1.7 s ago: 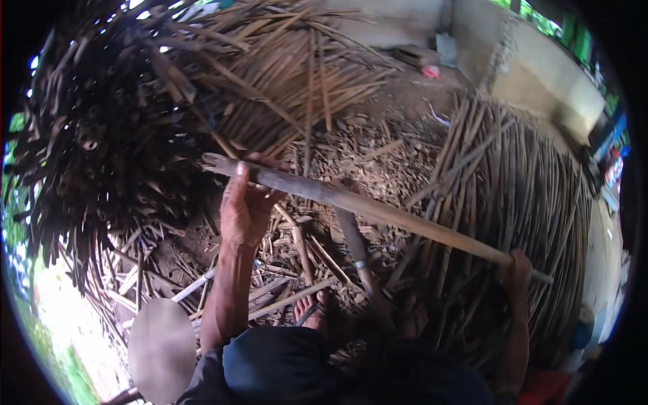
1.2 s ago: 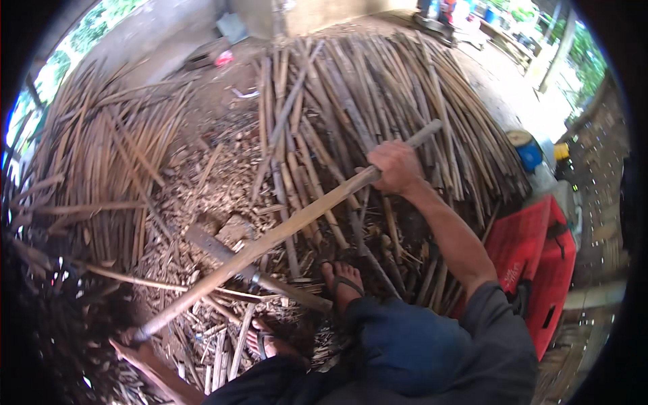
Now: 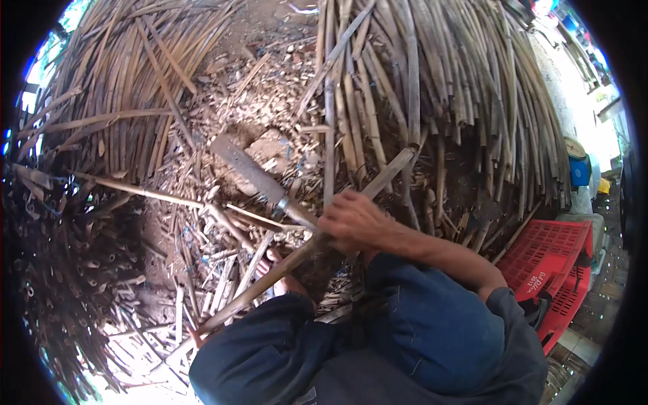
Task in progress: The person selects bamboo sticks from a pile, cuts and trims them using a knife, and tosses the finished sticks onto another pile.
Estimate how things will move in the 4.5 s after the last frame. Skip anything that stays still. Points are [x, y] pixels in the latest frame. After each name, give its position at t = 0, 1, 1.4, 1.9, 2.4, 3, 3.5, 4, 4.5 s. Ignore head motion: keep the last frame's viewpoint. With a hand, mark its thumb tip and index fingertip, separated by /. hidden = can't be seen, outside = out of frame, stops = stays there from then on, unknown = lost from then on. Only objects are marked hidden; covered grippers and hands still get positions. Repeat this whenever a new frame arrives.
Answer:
machete with wooden handle: [275, 194] [275, 194] [275, 194] [270, 186] [322, 121] [309, 87] [283, 27] [264, 114] [268, 140]
tan bamboo stick with grey ends: [299, 255] [216, 279] [172, 177] [69, 236] [112, 259] [124, 262] [126, 265] [135, 260] [121, 262]
left hand: [191, 315]/[200, 311] [163, 329]/[152, 331] [155, 225]/[134, 203] [19, 224]/[38, 229] [109, 245]/[129, 244] [92, 263]/[104, 254] [91, 277]/[114, 281] [97, 274]/[114, 278] [89, 259]/[110, 265]
right hand: [339, 231]/[338, 219] [427, 142]/[426, 130] [431, 31]/[436, 14] [308, 235]/[309, 205] [341, 179]/[351, 154] [332, 178]/[334, 154] [233, 110]/[258, 91] [262, 163]/[269, 149] [272, 175]/[280, 160]

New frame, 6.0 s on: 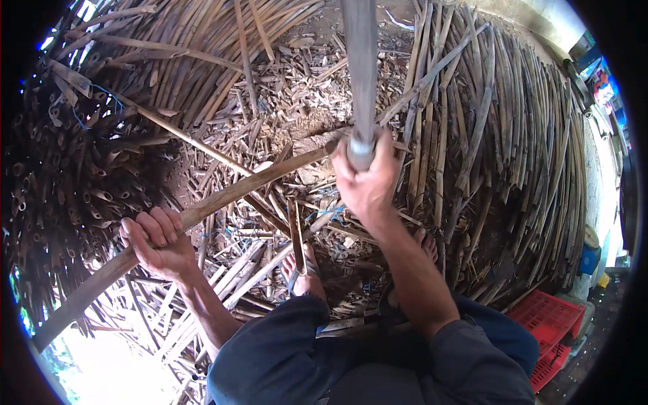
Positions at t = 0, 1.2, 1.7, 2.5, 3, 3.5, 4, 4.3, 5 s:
machete with wooden handle: [361, 111] [378, 114] [346, 189] [347, 192] [342, 189] stops
tan bamboo stick with grey ends: [187, 218] [190, 213] [180, 235] [183, 243] [225, 269] [159, 263] hidden hidden hidden
dark brown bamboo stick: [481, 122] [481, 122] [481, 122] [481, 122] hidden hidden hidden [488, 117] [398, 151]
left hand: [128, 225]/[147, 242] [130, 220]/[147, 237] [142, 245]/[147, 239] [145, 272]/[139, 263] [194, 290]/[198, 280] [151, 267]/[159, 257] [155, 267]/[158, 260] [184, 266]/[184, 258] [277, 260]/[271, 247]
right hand: [338, 169]/[353, 156] [345, 163]/[364, 150] [345, 218]/[353, 214] [345, 225]/[348, 219] [416, 156]/[405, 149] [253, 205]/[247, 185] [429, 158]/[435, 153] [482, 161]/[491, 165] [295, 252]/[294, 245]

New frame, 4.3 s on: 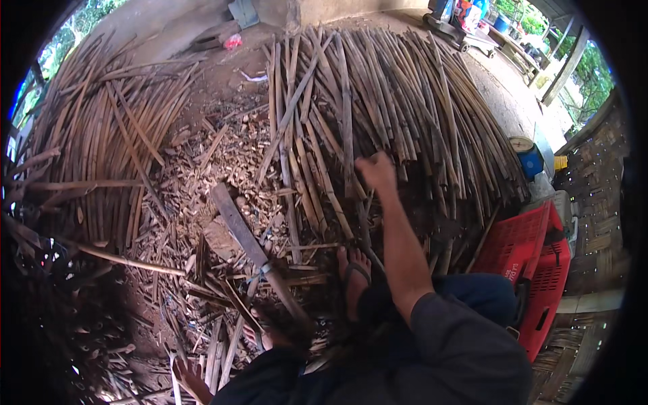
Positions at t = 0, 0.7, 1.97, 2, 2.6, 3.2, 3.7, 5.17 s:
dark brown bamboo stick: [347, 122] [283, 197] [268, 287] [269, 286] [215, 349] hidden hidden hidden
grey-brown bamboo stick: [287, 192] [287, 192] [287, 192] [287, 192] [287, 192] [282, 188] [243, 188] [261, 311]
left hand: [173, 368]/[170, 362] [232, 331]/[221, 322] [216, 403]/[211, 400] [217, 404]/[212, 401] outside [216, 374]/[205, 364] [236, 287]/[240, 303] outside
right hand: [361, 161]/[374, 158] [240, 318]/[239, 313] [335, 129]/[331, 142] [333, 132]/[331, 145] [234, 258]/[245, 246] [283, 235]/[278, 227] [272, 242]/[285, 230] [357, 126]/[355, 136]

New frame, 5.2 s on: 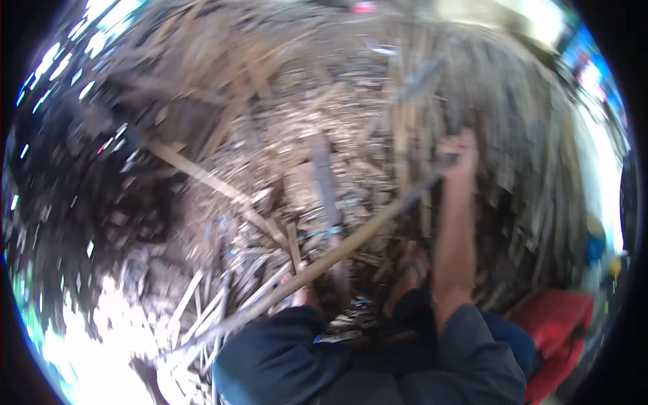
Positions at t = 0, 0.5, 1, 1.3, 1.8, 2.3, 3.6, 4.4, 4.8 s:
machete with wooden handle: [329, 208] [329, 208] [329, 208] [329, 208] [332, 213] [346, 196] [338, 207] [337, 208] [329, 117]
grey-brown bamboo stick: [319, 268] [206, 309] [168, 320] [191, 280] [233, 256] [216, 260] [186, 298] [175, 267] [172, 252]
left hand: [146, 351]/[136, 343] [152, 313]/[150, 330] [138, 338]/[135, 335] [148, 342]/[159, 330] [152, 337]/[162, 332] [153, 330]/[164, 327] [102, 353]/[122, 368] [84, 304]/[102, 327] [76, 280]/[90, 304]
right hand: [468, 132]/[463, 140] [492, 131]/[488, 129] [478, 124]/[470, 130] [384, 127]/[369, 141] [332, 242]/[346, 221] [355, 221]/[347, 219] [350, 232]/[358, 217] [345, 234]/[352, 220] [311, 162]/[323, 148]

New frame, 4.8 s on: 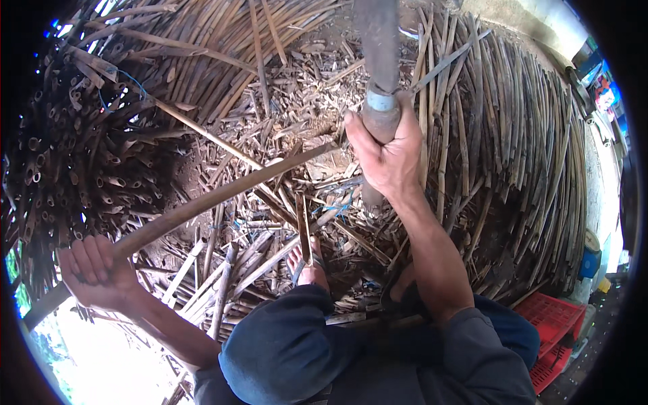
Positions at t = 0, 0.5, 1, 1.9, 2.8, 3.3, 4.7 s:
machete with wooden handle: [381, 86] [360, 150] [352, 185] [358, 150] [341, 165] [355, 186] [352, 189]
grey-brown bamboo stick: [177, 218] [182, 225] [176, 224] [188, 227] [194, 231] [196, 241] [195, 241]
left hand: [65, 251]/[80, 279] [82, 257]/[99, 282] [72, 253]/[92, 281] [93, 264]/[108, 285] [100, 272]/[114, 291] [108, 287]/[120, 279] [107, 326]/[121, 332]
right hand: [351, 130]/[366, 118] [357, 187]/[370, 177] [346, 209]/[360, 197] [355, 183]/[361, 171] [342, 193]/[354, 179] [351, 217]/[357, 217] [350, 208]/[362, 191]

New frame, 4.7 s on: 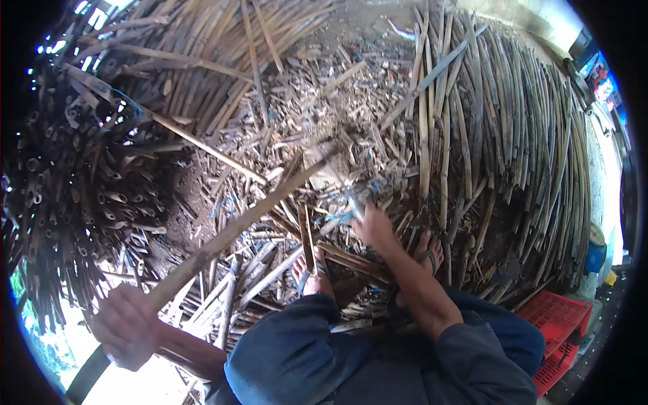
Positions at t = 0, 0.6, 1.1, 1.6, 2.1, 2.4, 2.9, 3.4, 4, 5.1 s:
machete with wooden handle: [353, 197] [345, 175] [345, 109] [359, 181] [354, 177] stops
grey-brown bamboo stick: [197, 261] [189, 267] [187, 273] [182, 280] [277, 262] [220, 255] hidden hidden hidden hidden
yellowish bamboo stick: [424, 145] [424, 145] [424, 145] [424, 145] hidden hidden hidden [421, 123] [352, 158] [336, 236]
left hand: [116, 348]/[130, 352] [118, 345]/[131, 344] [124, 342]/[137, 341] [119, 311]/[136, 321] [182, 302]/[188, 302] [200, 254]/[208, 242] [141, 267]/[143, 260] [198, 260]/[200, 256] [316, 258]/[302, 238] [151, 313]/[165, 311]
right hand: [352, 216]/[365, 199] [344, 204]/[358, 187] [345, 161]/[356, 143] [362, 207]/[368, 205] [428, 156]/[424, 147] [419, 147]/[411, 143] [322, 224]/[322, 213] [418, 179]/[428, 179] [335, 200]/[325, 212] [467, 152]/[461, 161]

